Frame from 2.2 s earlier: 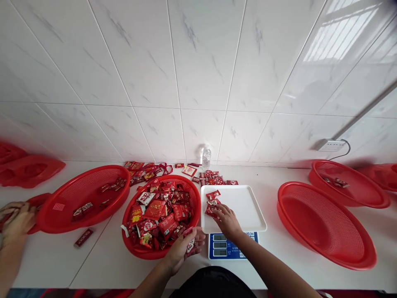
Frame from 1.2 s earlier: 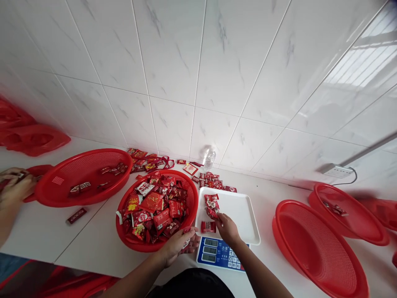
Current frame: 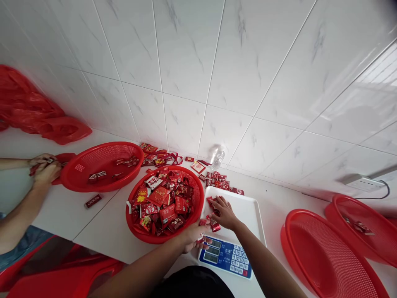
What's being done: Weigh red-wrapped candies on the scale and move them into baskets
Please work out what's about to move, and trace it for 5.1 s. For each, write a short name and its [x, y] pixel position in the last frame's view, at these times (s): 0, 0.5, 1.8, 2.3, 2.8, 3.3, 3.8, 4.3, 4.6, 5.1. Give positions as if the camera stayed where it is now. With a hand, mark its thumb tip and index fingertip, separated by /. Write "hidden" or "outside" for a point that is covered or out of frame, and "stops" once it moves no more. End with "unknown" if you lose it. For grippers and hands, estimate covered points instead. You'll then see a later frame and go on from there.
bunch of red-wrapped candies: [214, 204] [215, 204] [314, 253] [309, 265] stops
dark red candy with white label: [203, 223] [196, 226] [212, 198] [229, 215] [210, 223] [203, 209] [197, 196] [208, 200] [214, 203] [214, 203]
large square red and gold packet: hidden hidden hidden hidden hidden hidden [204, 206] [219, 221] stops
left hand: [212, 224]/[211, 224] [203, 227]/[203, 227] [211, 202]/[217, 196] [235, 221]/[235, 212] [220, 228]/[218, 223] [182, 216]/[189, 203] [201, 203]/[202, 193] [217, 211]/[218, 203] [192, 192]/[194, 185] [192, 202]/[195, 201]
right hand: [210, 215]/[210, 200] [208, 221]/[208, 207] [341, 259]/[323, 245] [282, 235]/[271, 228] [307, 247]/[297, 236] [257, 232]/[250, 224] [245, 234]/[240, 228] [240, 236]/[235, 232] [238, 232]/[234, 228] [233, 232]/[231, 228]

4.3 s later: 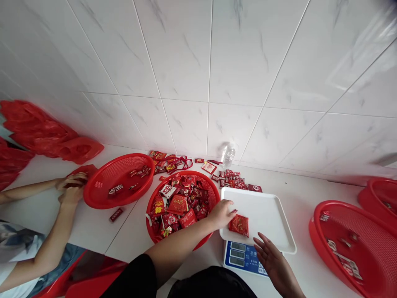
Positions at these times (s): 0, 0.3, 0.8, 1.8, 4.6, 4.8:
dark red candy with white label: [227, 203] [235, 205] stops
small orange-red candy: hidden hidden hidden hidden [204, 198] [214, 192]
left hand: [236, 214]/[236, 204] [208, 194]/[209, 186] [209, 204]/[211, 203] [235, 209]/[235, 210] [208, 200]/[207, 199] [218, 197]/[216, 194]
right hand: [265, 238]/[259, 232] [262, 235]/[258, 229] [258, 235]/[254, 229] [256, 238]/[252, 234] [243, 255]/[237, 247] [244, 254]/[237, 246]

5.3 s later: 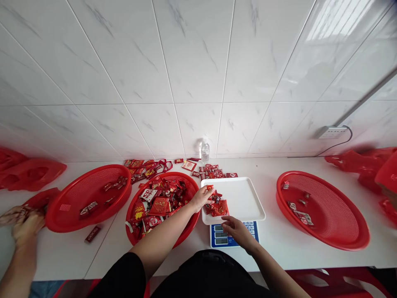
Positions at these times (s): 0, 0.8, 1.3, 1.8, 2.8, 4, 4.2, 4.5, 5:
large square red and gold packet: [220, 209] [219, 210] [211, 205] [212, 205] [209, 219] [208, 228] [202, 229] [195, 229] [194, 227]
small orange-red candy: [210, 188] [212, 200] hidden hidden [207, 196] stops
left hand: [213, 188]/[214, 189] [213, 208]/[214, 197] [199, 216]/[200, 213] [201, 219]/[201, 217] [211, 215]/[216, 213] [209, 224]/[212, 219] [204, 223]/[207, 222] [198, 223]/[198, 221] [195, 221]/[196, 220]
right hand: [224, 224]/[221, 219] [221, 216]/[220, 203] [211, 210]/[208, 198] [210, 216]/[209, 199] [212, 216]/[209, 221] [210, 230]/[208, 216] [207, 230]/[205, 210] [210, 199]/[208, 196] [212, 196]/[210, 190]

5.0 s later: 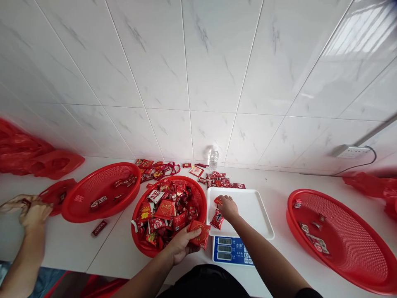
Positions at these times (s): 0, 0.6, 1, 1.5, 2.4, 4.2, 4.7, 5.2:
large square red and gold packet: [199, 234] [204, 231] [204, 233] [203, 233] [222, 231] hidden [327, 237] [327, 237]
red patterned candy packet: [217, 219] [219, 215] [221, 214] [224, 220] [233, 235] hidden hidden hidden
small orange-red candy: [217, 201] [217, 201] [217, 201] [218, 206] [230, 229] hidden hidden hidden
right hand: [219, 204]/[217, 197] [211, 217]/[212, 210] [216, 213]/[218, 210] [214, 212]/[216, 202] [229, 221]/[222, 224] [324, 229]/[311, 218] [223, 242]/[216, 226] [229, 238]/[223, 231]

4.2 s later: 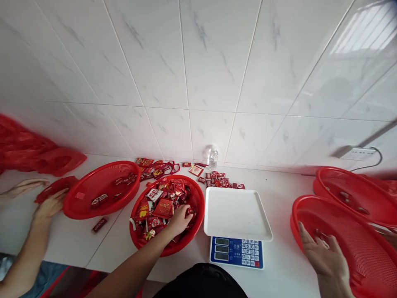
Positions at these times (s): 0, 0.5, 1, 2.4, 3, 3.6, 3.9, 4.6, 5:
bright red candy packet: hidden hidden hidden hidden [188, 199] [229, 221] [236, 223] [232, 208] [232, 208]
red and gold candy: hidden hidden hidden hidden hidden [221, 224] [226, 242] [227, 266] [226, 267]
left hand: [191, 213]/[191, 207] [189, 204]/[189, 193] unknown
right hand: [323, 231]/[310, 220] [217, 243]/[212, 226] [224, 240]/[219, 232] [222, 248]/[218, 241] [218, 246]/[214, 240] [233, 226]/[228, 229] [238, 228]/[234, 231] [230, 274]/[227, 263] unknown

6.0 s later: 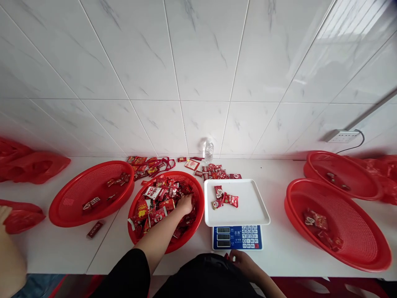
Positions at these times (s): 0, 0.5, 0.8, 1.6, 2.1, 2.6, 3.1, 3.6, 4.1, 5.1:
red and gold candy: [230, 257] [230, 214] [224, 204] [224, 204] [224, 204] [224, 204] [224, 204] [224, 204] [224, 204] hidden
dark red packet with white print: hidden hidden hidden hidden [200, 207] [231, 219] [236, 216] [236, 215] [223, 217] hidden
small orange-red candy: hidden hidden hidden [186, 207] [190, 201] [215, 212] [216, 210] [225, 208] [216, 204] [217, 205]
left hand: [193, 204]/[194, 195] [194, 209]/[197, 199] [194, 211]/[196, 199] [187, 209]/[189, 208] [196, 201]/[197, 199] [220, 213]/[219, 209] [217, 214]/[218, 202] [225, 214]/[224, 207] [216, 220]/[215, 225] [192, 210]/[194, 211]
right hand: [228, 265]/[232, 266] [236, 214]/[235, 211] [292, 192]/[324, 174] [232, 219]/[242, 196] [217, 223]/[217, 206] [228, 214]/[228, 208] [235, 212]/[238, 201] [233, 215]/[236, 204] [224, 225]/[222, 209] [212, 207]/[217, 191]

